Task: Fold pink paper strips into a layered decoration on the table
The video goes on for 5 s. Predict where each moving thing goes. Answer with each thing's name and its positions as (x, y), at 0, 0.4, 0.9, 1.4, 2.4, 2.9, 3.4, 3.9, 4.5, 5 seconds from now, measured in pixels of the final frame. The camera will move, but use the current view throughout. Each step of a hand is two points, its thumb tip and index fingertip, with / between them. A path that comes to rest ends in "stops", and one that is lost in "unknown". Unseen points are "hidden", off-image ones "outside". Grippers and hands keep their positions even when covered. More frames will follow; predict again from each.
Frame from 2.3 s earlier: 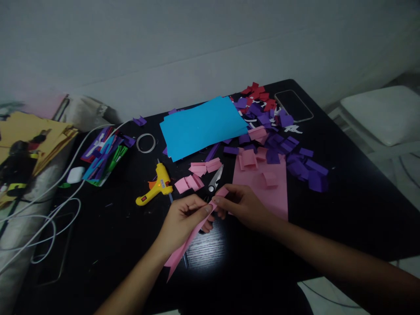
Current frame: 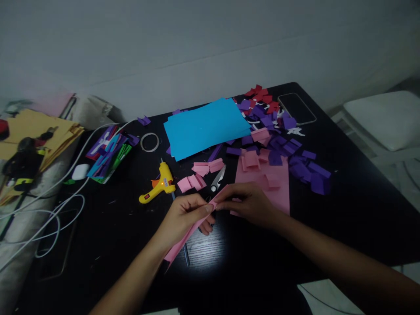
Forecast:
long pink paper strip: (196, 226) (199, 228) (202, 229) (213, 203) (214, 201) (214, 202) (212, 207) (212, 212) (216, 217) (215, 218)
right hand: (228, 210)/(228, 207) (228, 210)/(229, 191) (228, 212)/(232, 208) (239, 186)/(244, 192) (228, 204)/(230, 210) (225, 205)/(231, 213) (225, 208)/(229, 215) (226, 207)/(229, 213) (226, 209)/(232, 215) (225, 214)/(230, 219)

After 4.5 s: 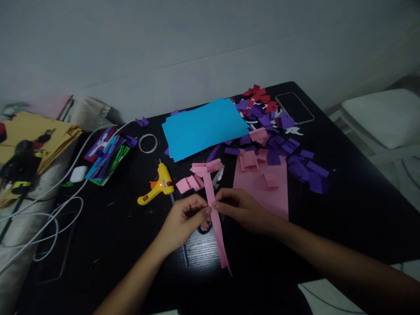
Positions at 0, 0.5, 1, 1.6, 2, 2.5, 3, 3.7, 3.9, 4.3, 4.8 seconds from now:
long pink paper strip: (215, 218) (214, 218) (210, 207) (187, 191) (182, 193) (183, 205) (188, 209) (187, 215) stops
left hand: (228, 211)/(224, 218) (225, 207)/(222, 217) (221, 203)/(219, 213) (205, 195)/(207, 201) (218, 202)/(220, 206) (219, 204)/(220, 212) (220, 209)/(217, 192) (217, 213)/(223, 212) (219, 215)/(223, 213) (220, 215)/(222, 215) (220, 214)/(222, 216)
right hand: (224, 209)/(231, 216) (224, 215)/(229, 220) (224, 214)/(227, 216) (224, 213)/(226, 209) (225, 210)/(223, 206) (227, 206)/(228, 203) (230, 199)/(232, 193) (229, 200)/(231, 196) stops

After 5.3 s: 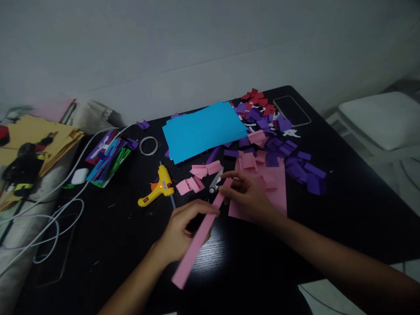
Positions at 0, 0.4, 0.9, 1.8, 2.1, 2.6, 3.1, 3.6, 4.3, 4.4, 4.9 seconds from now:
long pink paper strip: (205, 227) (217, 240) (217, 244) (224, 253) (227, 252) (236, 258) (237, 264) (235, 264) (232, 262) (229, 257) (229, 242)
left hand: (224, 225)/(234, 218) (227, 217)/(225, 215) (232, 215)/(230, 224) (229, 215)/(227, 224) (224, 215)/(227, 208) (226, 217)/(229, 214) (226, 218)/(229, 216) (225, 218)/(229, 216) (222, 213)/(221, 221) (222, 213)/(221, 220) (216, 206)/(215, 215)
right hand: (232, 192)/(235, 182) (226, 207)/(230, 194) (228, 204)/(228, 199) (227, 206)/(228, 208) (226, 212)/(226, 213) (226, 219)/(227, 220) (226, 221)/(227, 222) (226, 219)/(227, 221) (223, 218)/(227, 220) (223, 218)/(227, 219) (223, 215)/(221, 225)

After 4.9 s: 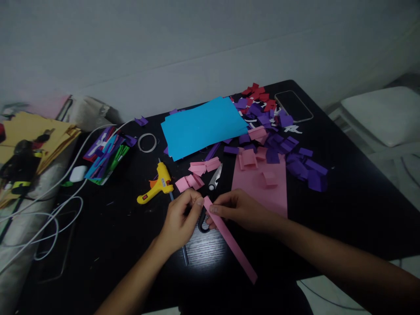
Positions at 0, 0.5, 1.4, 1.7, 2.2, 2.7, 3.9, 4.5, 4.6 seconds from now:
long pink paper strip: (229, 239) (230, 236) (230, 222) (228, 222) (221, 217) (221, 214) (215, 211) stops
left hand: (215, 203)/(215, 212) (218, 200)/(218, 209) (217, 201)/(217, 208) (217, 201)/(217, 207) (208, 192)/(208, 200) (218, 199)/(213, 198) (222, 203)/(222, 209) (225, 207)/(224, 212) (224, 207)/(222, 212)
right hand: (222, 213)/(221, 223) (220, 211)/(220, 224) (219, 208)/(218, 226) (221, 212)/(215, 228) (223, 205)/(214, 225) (222, 210)/(218, 225) (220, 211)/(228, 236) (219, 214)/(231, 239) (219, 214)/(226, 237)

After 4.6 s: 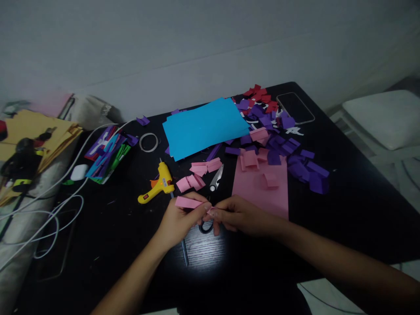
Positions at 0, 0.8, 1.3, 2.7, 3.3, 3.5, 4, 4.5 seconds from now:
long pink paper strip: (215, 213) (212, 210) (212, 210) (212, 208) (207, 206) (203, 205) (199, 204) (195, 203)
left hand: (224, 207)/(223, 212) (221, 205)/(220, 210) (221, 204)/(220, 208) stops
right hand: (220, 215)/(227, 238) (222, 211)/(219, 231) (222, 211)/(220, 231) (221, 210)/(226, 231) (222, 209)/(221, 227) (223, 208)/(219, 225) (222, 211)/(225, 229) (223, 210)/(220, 224)

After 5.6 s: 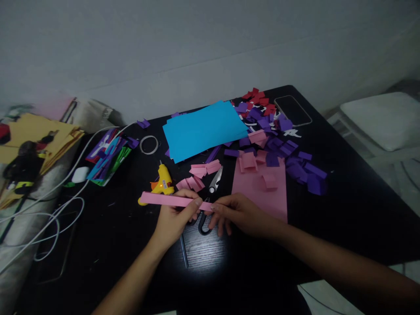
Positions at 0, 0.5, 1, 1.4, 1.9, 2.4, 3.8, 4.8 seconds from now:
long pink paper strip: (188, 203) (188, 203) (187, 203) (187, 204) (183, 206) (172, 206) (176, 205) (173, 201)
right hand: (224, 210)/(222, 225) (224, 209)/(223, 223) (224, 209)/(223, 224) (224, 210)/(223, 225) (224, 210)/(223, 226) (225, 206)/(224, 219) (225, 212)/(229, 213) (224, 208)/(225, 212)

